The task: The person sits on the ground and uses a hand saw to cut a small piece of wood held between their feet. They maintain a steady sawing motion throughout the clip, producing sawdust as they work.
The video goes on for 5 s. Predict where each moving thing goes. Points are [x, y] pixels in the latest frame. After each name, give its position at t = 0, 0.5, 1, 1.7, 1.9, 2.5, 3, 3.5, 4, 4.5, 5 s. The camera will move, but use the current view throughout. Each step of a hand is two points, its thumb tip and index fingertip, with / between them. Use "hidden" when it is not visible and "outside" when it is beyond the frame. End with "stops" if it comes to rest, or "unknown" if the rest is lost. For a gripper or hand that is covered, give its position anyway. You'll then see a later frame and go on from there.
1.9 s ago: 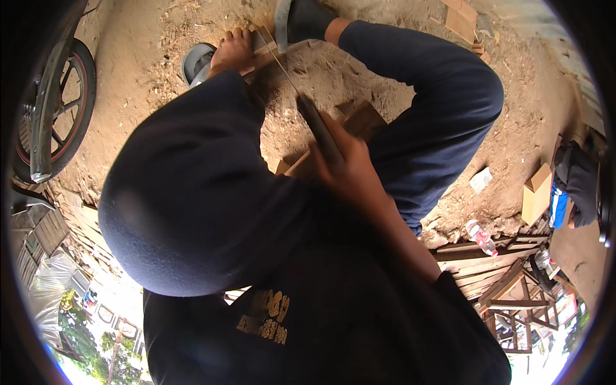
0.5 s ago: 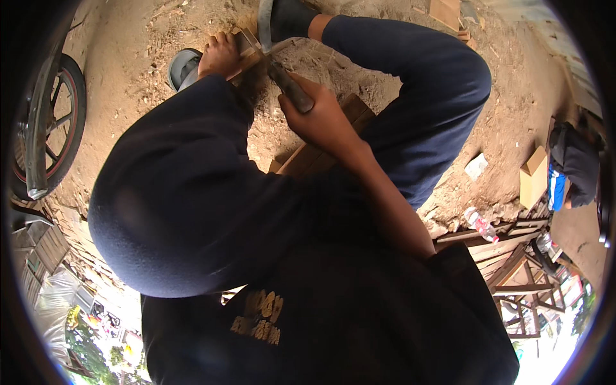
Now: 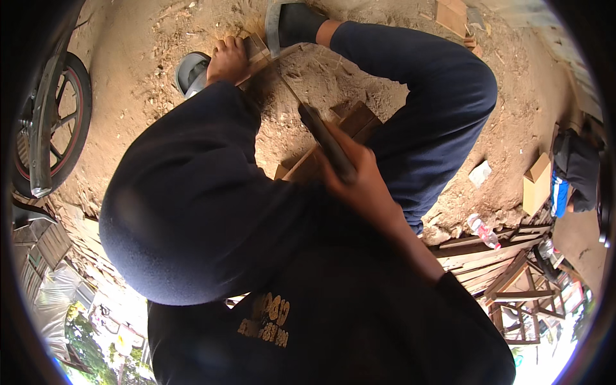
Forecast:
hand saw with dark handle: [306, 111] [289, 89] [281, 66] [292, 84] [317, 124] [299, 89] [322, 134] [295, 93] [308, 112] [320, 126] [307, 99]
left hand: [256, 61]/[237, 43] [253, 61]/[237, 44] [259, 59]/[241, 40] [259, 60]/[241, 39] [256, 62]/[238, 41] [259, 62]/[241, 39] [254, 64]/[235, 41] [252, 60]/[238, 42] [257, 59]/[240, 38] [265, 57]/[249, 49] [261, 52]/[240, 39]
right hand: [312, 139]/[312, 122] [300, 131]/[299, 101] [298, 111]/[292, 82] [299, 130]/[300, 103] [324, 161]/[322, 123] [309, 132]/[312, 105] [326, 168]/[327, 137] [312, 142]/[309, 114] [321, 153]/[322, 118] [335, 168]/[338, 133] [326, 152]/[330, 116]

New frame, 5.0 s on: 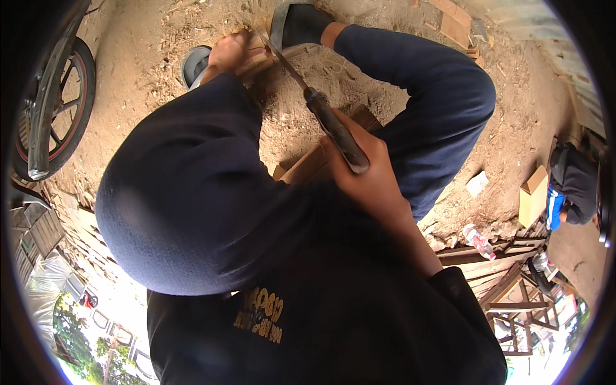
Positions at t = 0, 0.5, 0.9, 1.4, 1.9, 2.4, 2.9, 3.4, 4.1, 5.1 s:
hand saw with dark handle: [312, 96] [318, 119] [303, 101] [304, 77] [297, 76] [303, 76] [308, 93] [328, 138] [319, 142] [310, 116]
left hand: [265, 51]/[245, 37] [267, 59]/[249, 40] [264, 57]/[246, 34] [267, 57]/[241, 30] [264, 65]/[245, 37] stops
right hand: [327, 149]/[333, 115] [328, 167]/[333, 133] [315, 150]/[321, 114] [314, 115]/[315, 89] [310, 113]/[312, 90] [320, 122]/[326, 88] [324, 139]/[331, 108] [345, 193]/[353, 152] [334, 189]/[339, 149] [327, 171]/[330, 130]

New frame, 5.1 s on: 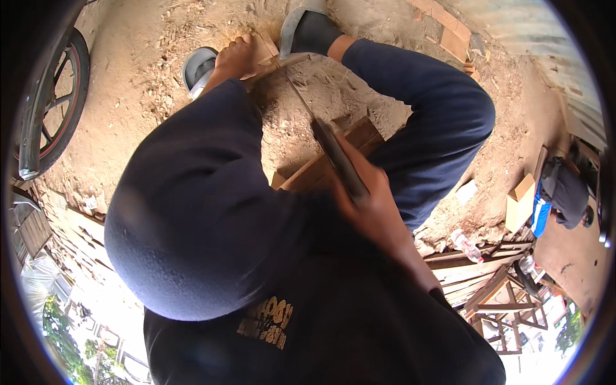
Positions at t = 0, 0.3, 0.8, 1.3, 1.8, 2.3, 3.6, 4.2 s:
hand saw with dark handle: [318, 125] [300, 105] [320, 127] [308, 120] [309, 110] [323, 135] [327, 141] [308, 101]
small wooden block: [262, 49] [257, 47] [258, 47] [249, 48] [257, 49] [261, 44] stops
right hand: [334, 180]/[337, 140] [319, 155]/[321, 120] [330, 176]/[335, 138] [319, 167]/[322, 134] [320, 159]/[323, 116] [334, 184]/[337, 144] [341, 189]/[344, 151] [319, 148]/[321, 117]

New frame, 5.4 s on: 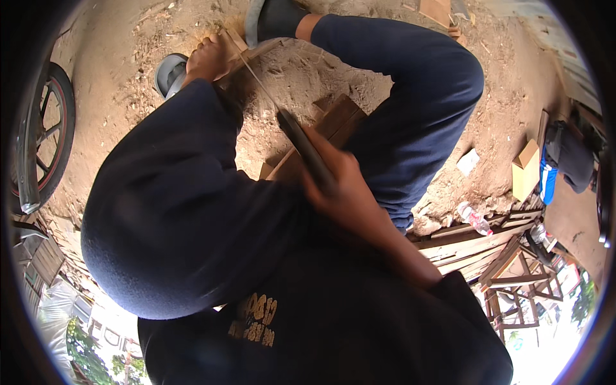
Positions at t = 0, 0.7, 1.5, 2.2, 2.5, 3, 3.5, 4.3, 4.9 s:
hand saw with dark handle: [284, 116] [279, 97] [274, 74] [270, 71] [271, 79] [274, 79] [259, 70] [243, 38] [250, 56]
small wooden block: [234, 45] [238, 39] [244, 35] [241, 40] [240, 39] [247, 36] [241, 37] stops
left hand: [232, 64]/[212, 45] [236, 53]/[220, 36] [243, 49]/[225, 33] [232, 58]/[223, 34] [233, 59]/[229, 33] [232, 61]/[229, 31] [230, 59]/[229, 33] stops
right hand: [305, 169]/[305, 133] [301, 143]/[296, 110] [299, 121]/[291, 90] [288, 121]/[290, 92] [292, 130]/[293, 99] [287, 112]/[284, 84] [273, 101]/[272, 74] [257, 74]/[251, 48] [266, 83]/[263, 66]

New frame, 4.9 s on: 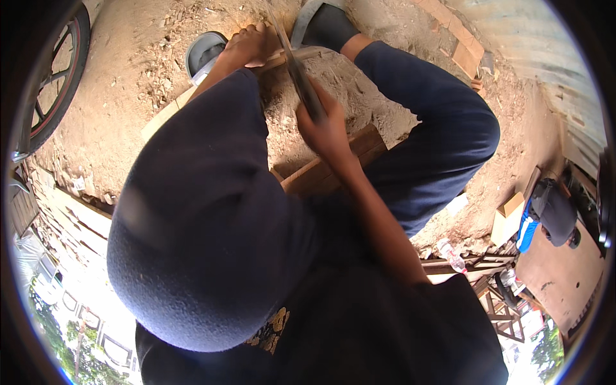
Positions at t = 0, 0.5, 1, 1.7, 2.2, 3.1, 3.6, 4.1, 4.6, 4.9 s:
hand saw with dark handle: [294, 65] [296, 46] [301, 91] [303, 85] [296, 75] [303, 87] [308, 86] [297, 56] [305, 92] [303, 76]
right hand: [303, 99]/[303, 80] [306, 83]/[307, 58] [306, 118]/[309, 85] [306, 118]/[308, 87] [306, 122]/[307, 88] [309, 119]/[309, 84] [314, 120]/[312, 82] [305, 107]/[304, 72] [312, 129]/[312, 98] [311, 124]/[312, 89]

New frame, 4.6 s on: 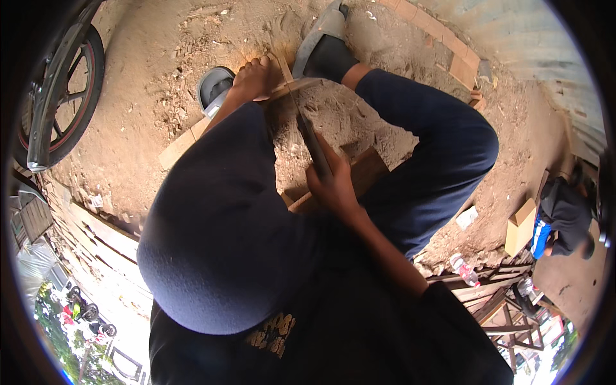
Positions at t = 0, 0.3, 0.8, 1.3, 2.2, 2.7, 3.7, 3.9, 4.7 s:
hand saw with dark handle: [303, 121] [300, 106] [308, 127] [294, 86] [309, 136] [292, 92] [299, 115] [300, 124] [314, 139]
right hand: [312, 155]/[310, 126] [312, 150]/[310, 118] [316, 160]/[314, 125] [307, 141]/[301, 109] [318, 166]/[314, 130] [306, 141]/[302, 106] [314, 156]/[309, 123] [312, 153]/[309, 117] [319, 167]/[316, 133]

